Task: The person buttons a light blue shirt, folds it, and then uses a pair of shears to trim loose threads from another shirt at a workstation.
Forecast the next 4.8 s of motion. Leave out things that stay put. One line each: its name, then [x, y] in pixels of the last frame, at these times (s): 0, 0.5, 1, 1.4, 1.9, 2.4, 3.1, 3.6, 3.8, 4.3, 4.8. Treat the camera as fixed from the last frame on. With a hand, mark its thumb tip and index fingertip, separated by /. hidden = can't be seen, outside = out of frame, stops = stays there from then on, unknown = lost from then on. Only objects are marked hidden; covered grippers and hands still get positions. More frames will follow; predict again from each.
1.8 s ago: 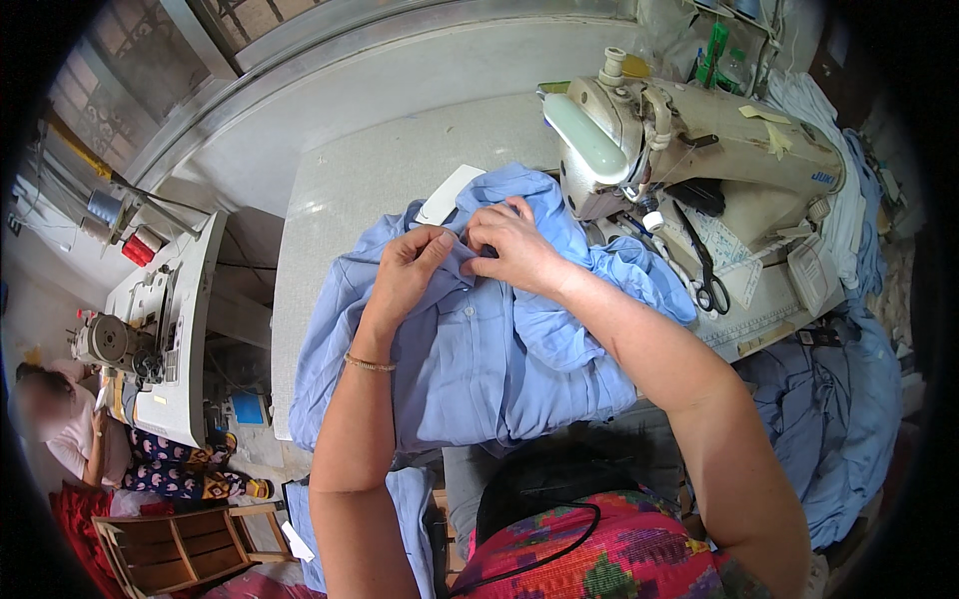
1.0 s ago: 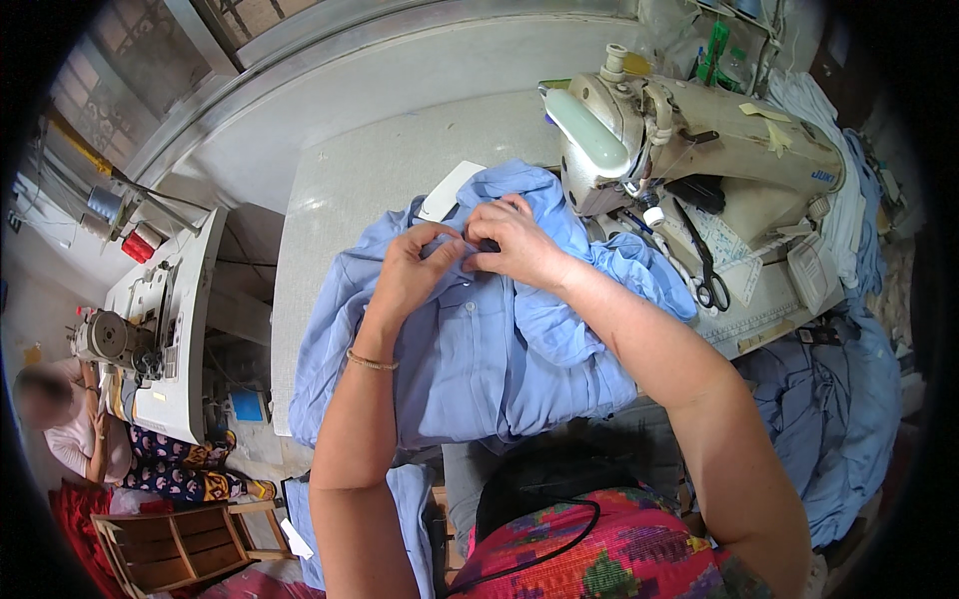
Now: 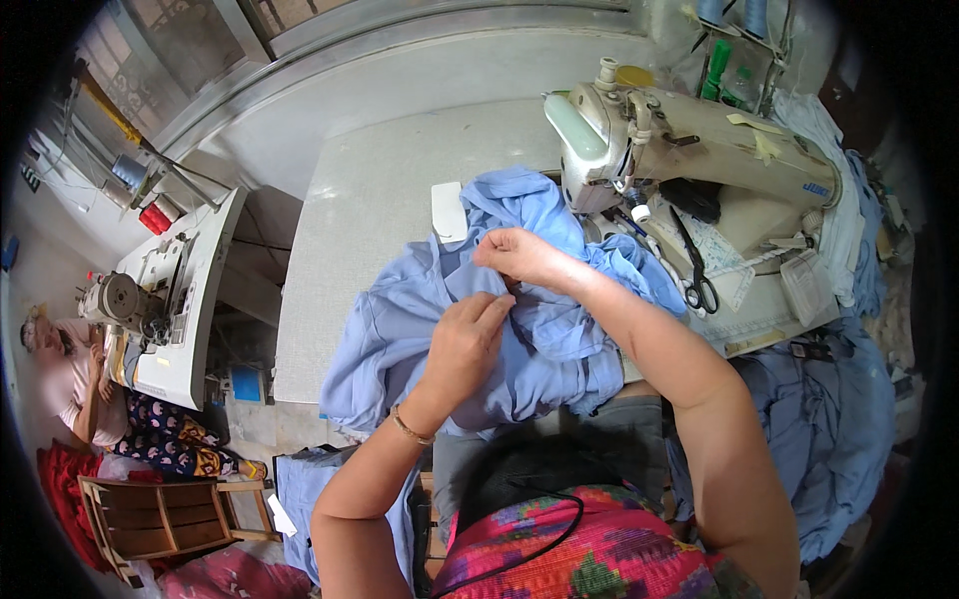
light blue shirt: [487, 307] [509, 316] [371, 237] [449, 288] [443, 276] [442, 281] [449, 277] [456, 281] [465, 277] [456, 281] [452, 282]
left hand: [501, 320]/[510, 301] [409, 373]/[384, 328] [187, 136]/[136, 117] [412, 376]/[428, 332] [516, 310]/[513, 304] [546, 359]/[542, 342] [508, 295]/[512, 276] [511, 317]/[513, 296] [513, 314]/[501, 284] stops
right hand: [477, 265]/[478, 265] [446, 272]/[431, 254] [389, 96]/[359, 52] [518, 296]/[501, 263] [526, 294]/[516, 246] [524, 297]/[506, 266] [530, 331]/[529, 269] [542, 356]/[534, 291] [619, 319]/[609, 295] [601, 421]/[591, 412] [676, 273]/[674, 254]

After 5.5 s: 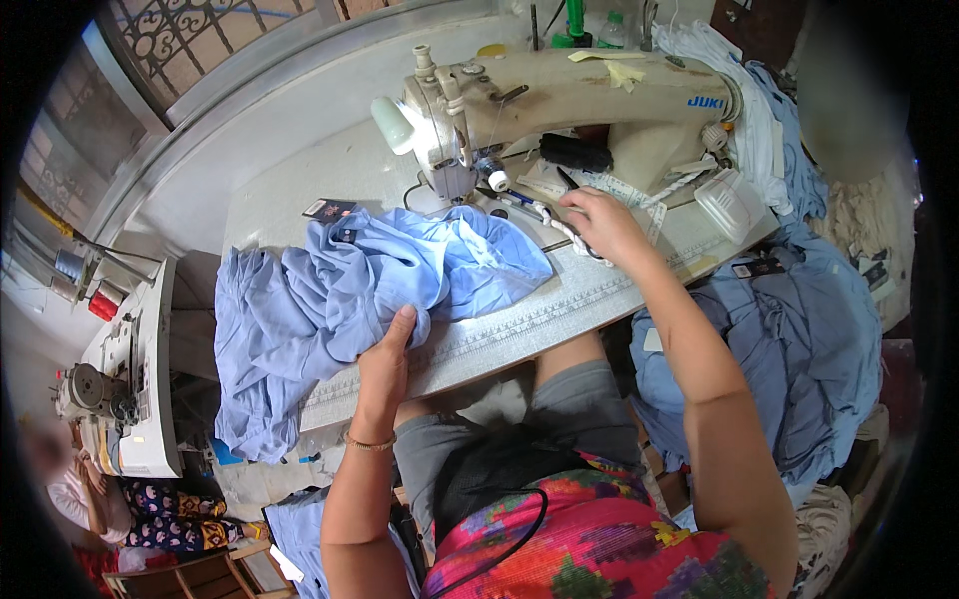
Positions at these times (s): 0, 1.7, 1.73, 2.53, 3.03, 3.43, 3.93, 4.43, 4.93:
small black thread snips with white cord: [518, 199] [715, 199] [723, 199] [623, 248] [628, 264] [652, 239] [697, 249] [719, 217] [728, 190]
large black scissors: [572, 184] [583, 218] [588, 219] [594, 212] [601, 228] [586, 215] [617, 236] [624, 233] [574, 228]
right hand: [569, 214]/[564, 202] [716, 196]/[715, 172] [719, 198]/[717, 174] [625, 256]/[628, 235] [642, 279]/[634, 257] [645, 247]/[637, 236] [693, 254]/[690, 244] [704, 204]/[709, 196] [708, 194]/[703, 186]

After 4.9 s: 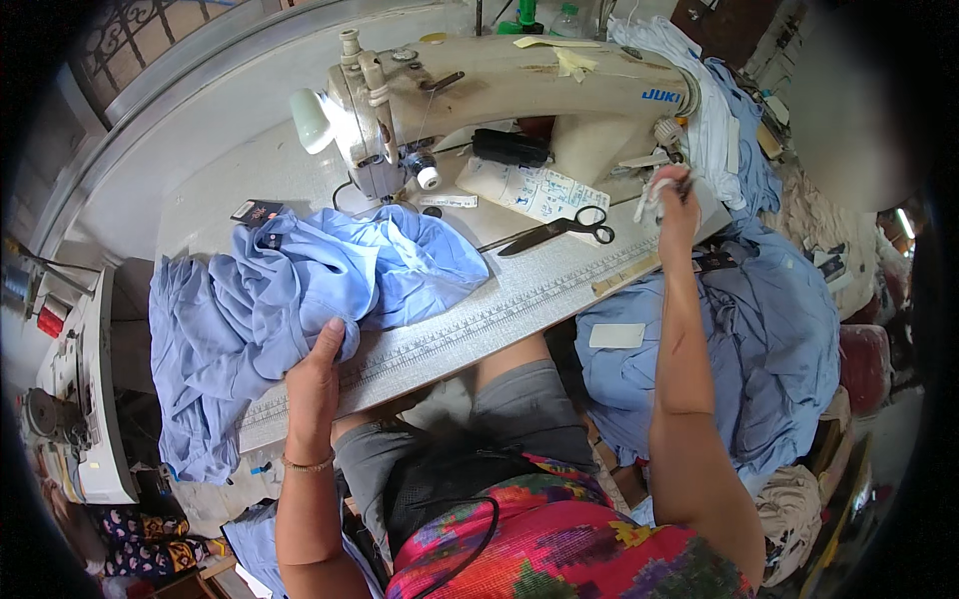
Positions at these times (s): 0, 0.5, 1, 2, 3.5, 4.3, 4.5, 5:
light blue shirt: [288, 299] [292, 297] [281, 309] [279, 310] stops
small black thread snips with white cord: [682, 186] [511, 213] [524, 180] [392, 321] [389, 313] [367, 313] stops
paper note with blue handwriting: [539, 192] [508, 176] [494, 181] [527, 192] stops
left hand: [335, 322]/[321, 298] [336, 323]/[325, 302] [341, 318]/[338, 298] stops
right hand: [659, 189]/[654, 181] [521, 215]/[505, 197] [516, 194]/[526, 160] [389, 338]/[386, 316] [382, 330]/[379, 320] [373, 325]/[373, 308] [373, 324]/[377, 308] [372, 323]/[383, 311]

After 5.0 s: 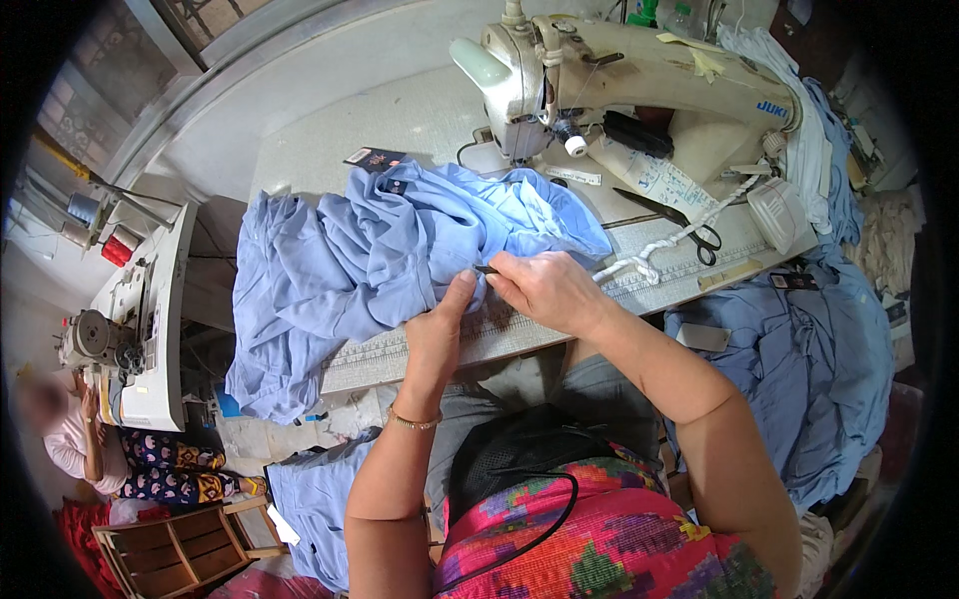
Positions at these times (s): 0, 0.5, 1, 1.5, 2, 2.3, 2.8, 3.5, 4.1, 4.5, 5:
small black thread snips with white cord: [489, 270] [488, 271] [489, 270] [494, 264] [502, 254] [502, 262] [494, 272] [482, 270] stops
right hand: [492, 280]/[504, 271] [492, 282]/[503, 271] [491, 282]/[504, 272] [492, 276]/[504, 266] [480, 278]/[482, 250] [482, 284]/[484, 257] [486, 283]/[492, 268] [483, 281]/[495, 269] [481, 279]/[486, 265] [481, 278]/[488, 266] [480, 279]/[493, 271]

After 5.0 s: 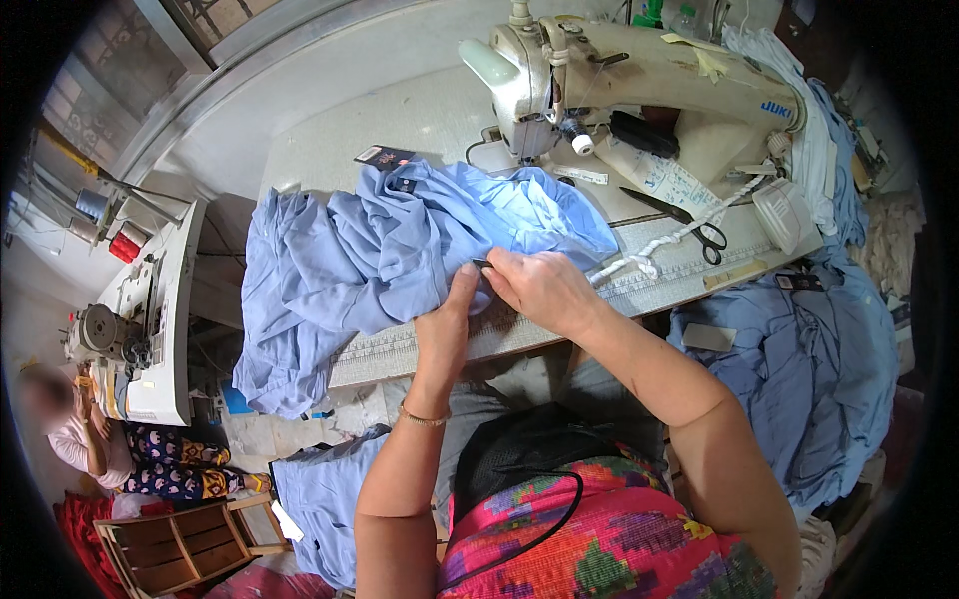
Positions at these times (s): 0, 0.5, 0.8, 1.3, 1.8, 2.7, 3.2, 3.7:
small black thread snips with white cord: [484, 265] [484, 265] [484, 266] [490, 263] [497, 265] [487, 267] [517, 272] [513, 281]
right hand: [489, 276]/[501, 268] [488, 276]/[502, 268] [487, 277]/[503, 269] [490, 273]/[505, 264] [490, 278]/[502, 264] [485, 281]/[499, 265] [510, 280]/[513, 267] [509, 292]/[512, 276]

